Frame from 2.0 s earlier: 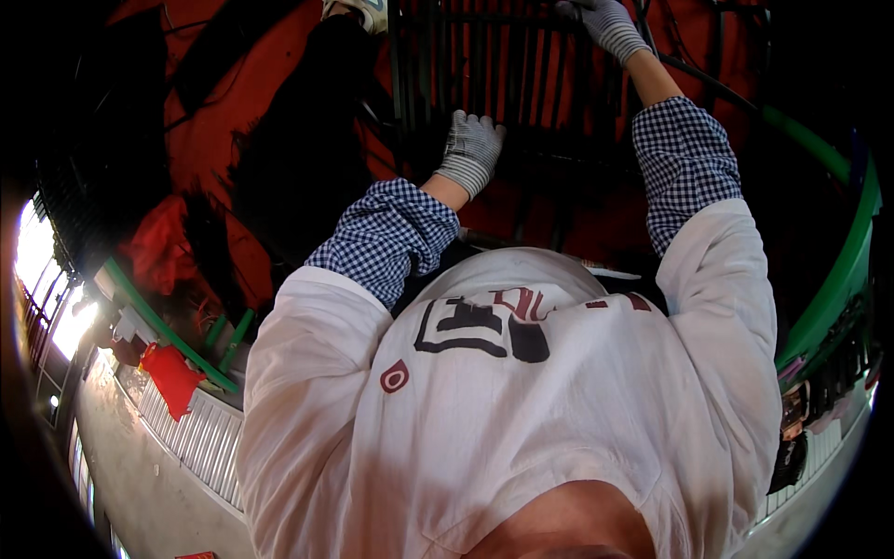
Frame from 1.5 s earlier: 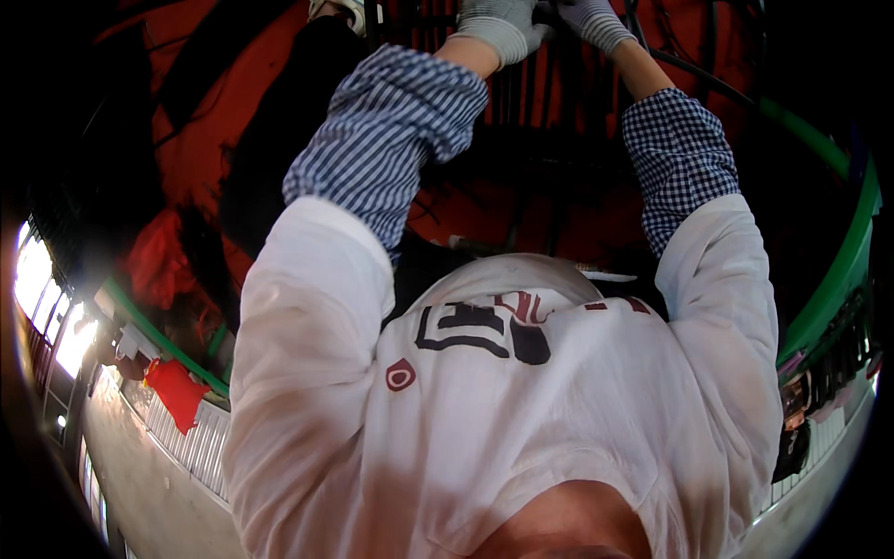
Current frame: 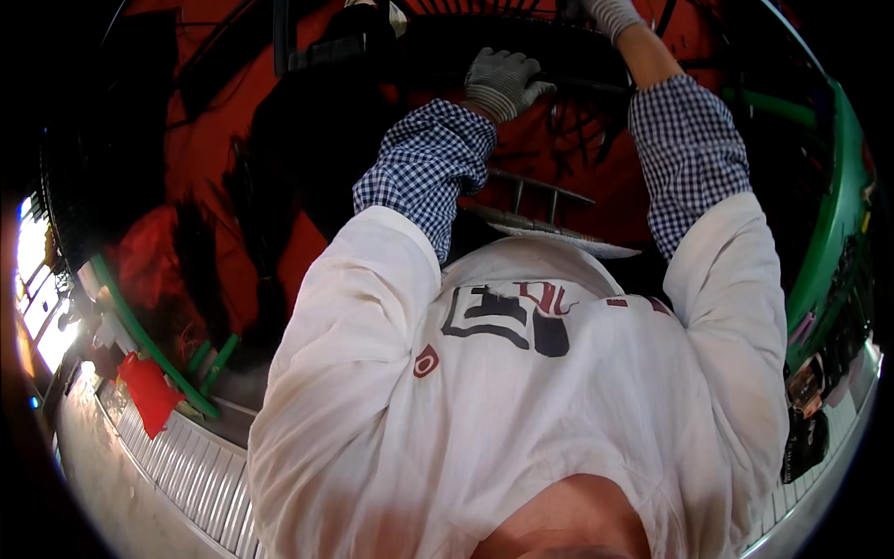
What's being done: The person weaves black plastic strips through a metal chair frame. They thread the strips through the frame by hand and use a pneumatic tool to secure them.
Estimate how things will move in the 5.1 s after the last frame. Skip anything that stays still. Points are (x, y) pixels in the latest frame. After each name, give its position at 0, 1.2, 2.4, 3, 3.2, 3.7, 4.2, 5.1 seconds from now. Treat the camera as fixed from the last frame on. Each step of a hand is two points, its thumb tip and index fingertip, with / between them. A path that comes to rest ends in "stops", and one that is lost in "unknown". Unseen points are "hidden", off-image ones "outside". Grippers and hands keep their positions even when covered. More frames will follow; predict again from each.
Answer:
black metal chair frame: (489, 35) (538, 82) (513, 81) (519, 78) (518, 81) (508, 82) (539, 77) (538, 75)
left hand: (549, 85)/(526, 65) (544, 93)/(535, 78) (512, 85)/(513, 78) (533, 86)/(525, 72) (540, 94)/(527, 79) (532, 93)/(517, 79) (551, 78)/(552, 61) (549, 86)/(548, 77)
right hand: outside (566, 72)/(571, 79) (537, 65)/(541, 65) (549, 58)/(553, 63) (555, 68)/(564, 77) (539, 69)/(546, 76) (570, 42)/(567, 49) (542, 91)/(547, 87)

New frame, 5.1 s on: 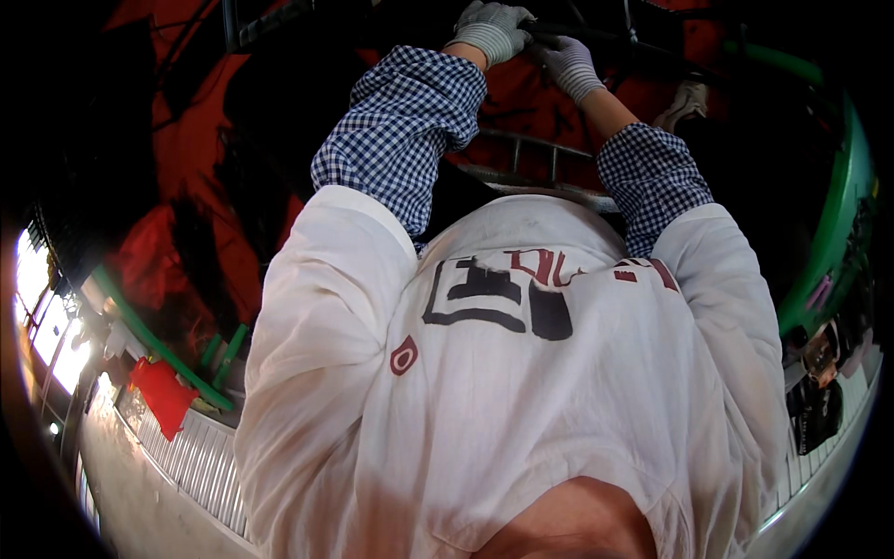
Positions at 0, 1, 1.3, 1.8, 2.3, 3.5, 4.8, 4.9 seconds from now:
black metal chair frame: (517, 25) (499, 36) (491, 31) (501, 32) (511, 32) (506, 33) outside (524, 0)
black plastic strip: (587, 34) (629, 83) hidden hidden hidden hidden hidden hidden
left hand: (529, 36)/(528, 27) (522, 35)/(513, 20) (512, 36)/(509, 19) (526, 41)/(528, 26) (531, 41)/(537, 34) (537, 37)/(533, 22) (569, 5)/outside (563, 10)/outside
right hand: (524, 42)/(530, 38) (531, 25)/(532, 18) (536, 6)/(546, 9) (535, 5)/(546, 5) (553, 59)/(528, 37) outside outside outside

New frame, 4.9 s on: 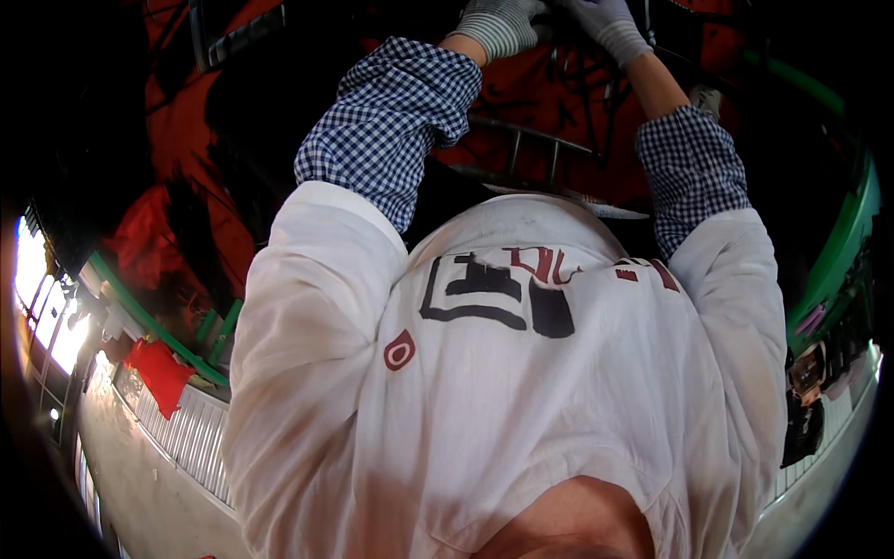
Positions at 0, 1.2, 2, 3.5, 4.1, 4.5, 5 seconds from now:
black metal chair frame: (510, 20) (540, 30) (551, 72) (530, 71) (545, 89) (529, 81) (538, 89)
pneumatic staple gun: hidden hidden hidden (773, 349) (825, 386) (585, 105) (546, 99)
left hand: (545, 28)/(534, 14) (550, 30)/(532, 20) (542, 28)/(532, 30) (508, 18)/(493, 18) (513, 37)/(494, 45) (500, 22)/(485, 36) (518, 36)/(499, 39)
right hand: outside (597, 41)/(604, 23) (582, 48)/(600, 45) (755, 368)/(758, 376) (829, 410)/(844, 403) (612, 144)/(613, 98) (571, 112)/(555, 74)

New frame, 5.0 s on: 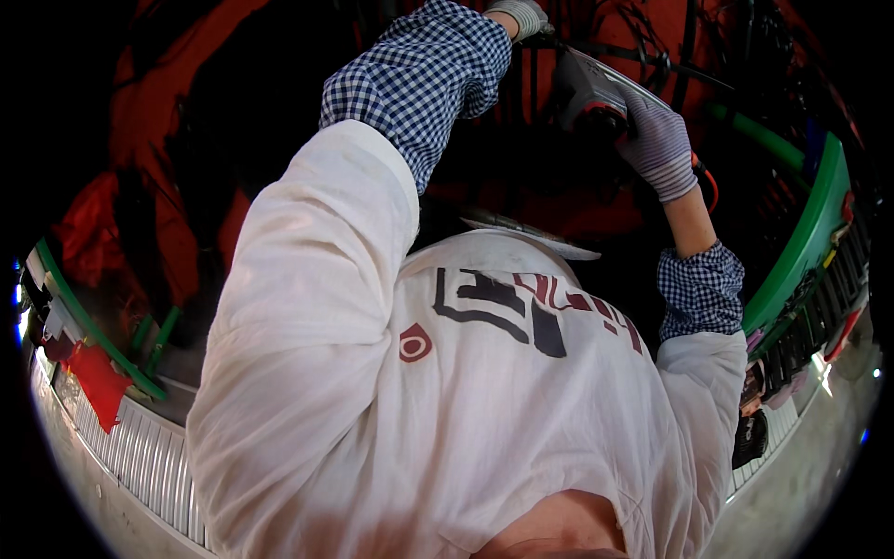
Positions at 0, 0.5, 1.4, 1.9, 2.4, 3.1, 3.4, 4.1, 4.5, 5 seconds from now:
black metal chair frame: (552, 84) (547, 82) (561, 90) (556, 89) (571, 93) (562, 57) (599, 34) (572, 69) stops
pneumatic staple gun: (595, 98) (588, 88) (608, 115) (601, 128) (624, 127) (858, 332) (783, 388) hidden hidden hidden
pink-handled cutters: (791, 332) (791, 332) (791, 332) (791, 332) (791, 332) (791, 332) (791, 332) (796, 358) (658, 90) (598, 51)
left hand: (545, 28)/(521, 26) (544, 26)/(523, 26) (562, 32)/(534, 31) (558, 34)/(536, 33) (570, 39)/(557, 39) (581, 39)/(570, 28) (622, 41)/(605, 38) (596, 18)/(587, 17) (572, 11)/(562, 9) outside
right hand: (616, 115)/(613, 76) (607, 108)/(608, 69) (623, 129)/(625, 89) (616, 136)/(621, 94) (627, 141)/(634, 101) (811, 299)/(819, 306) (751, 372)/(748, 385) (789, 325)/(797, 325) (649, 95)/(654, 57) (597, 59)/(593, 26)

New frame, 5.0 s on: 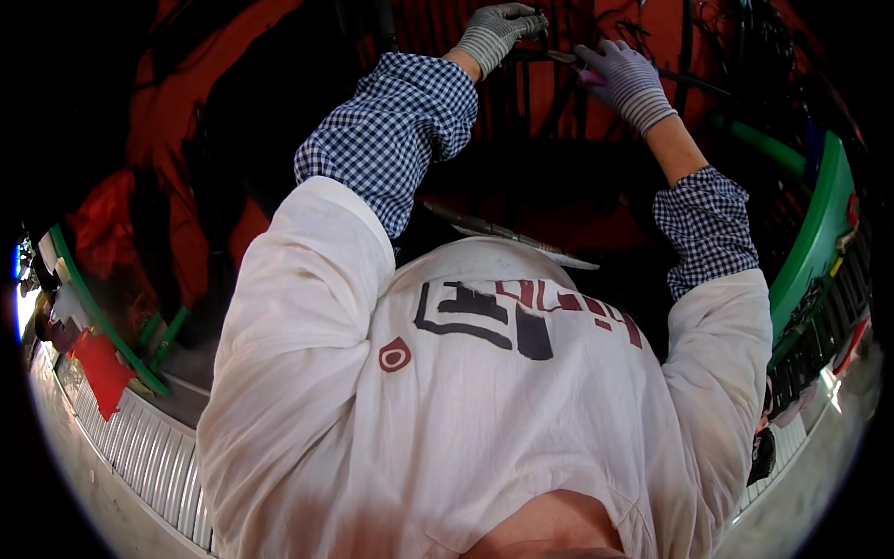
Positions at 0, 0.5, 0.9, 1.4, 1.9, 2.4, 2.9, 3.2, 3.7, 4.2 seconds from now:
black metal chair frame: (552, 84) (552, 84) (556, 61) (540, 63) (553, 25) (579, 28) (575, 50) (584, 58) (593, 77) (592, 77)
pink-handled cutters: (578, 67) (818, 201) (823, 270) (817, 338) stops
left hand: (538, 15)/(533, 16) outside outside outside unknown
right hand: (583, 75)/(578, 41) (801, 188)/(822, 177) (821, 198)/(833, 193) (545, 48)/(554, 35) (589, 121)/(606, 101) (691, 5)/outside (714, 84)/(706, 67) (750, 297)/(752, 278) (700, 416)/(707, 411) (709, 166)/(697, 135)

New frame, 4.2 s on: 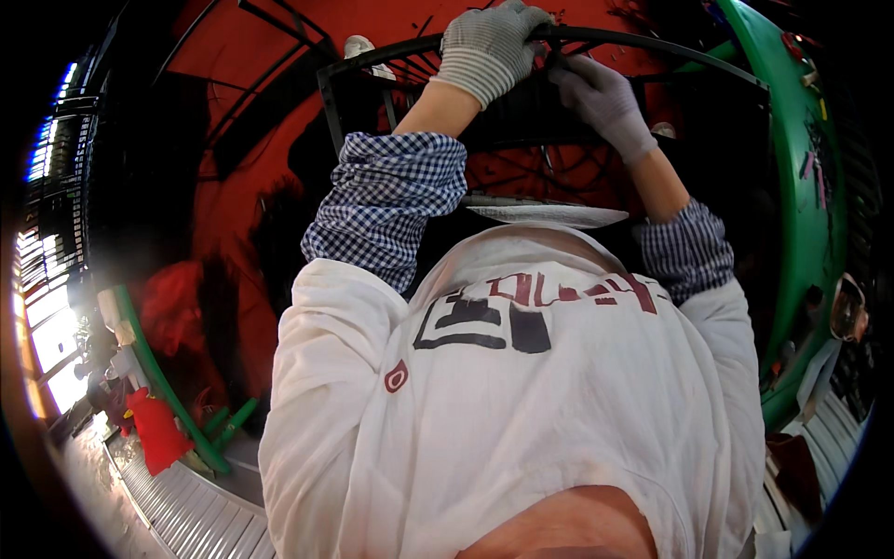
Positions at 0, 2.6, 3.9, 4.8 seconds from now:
black metal chair frame: (538, 98) (525, 122) (514, 127) (510, 130)
black plastic strip: (549, 63) (556, 60) (573, 53) (581, 81)
left hand: (529, 44)/(537, 21) (537, 91)/(534, 73) (536, 96)/(520, 84) (536, 101)/(541, 73)
right hand: (552, 72)/(542, 64) (657, 4)/(648, 11) (612, 57)/(603, 43) (540, 65)/(540, 72)

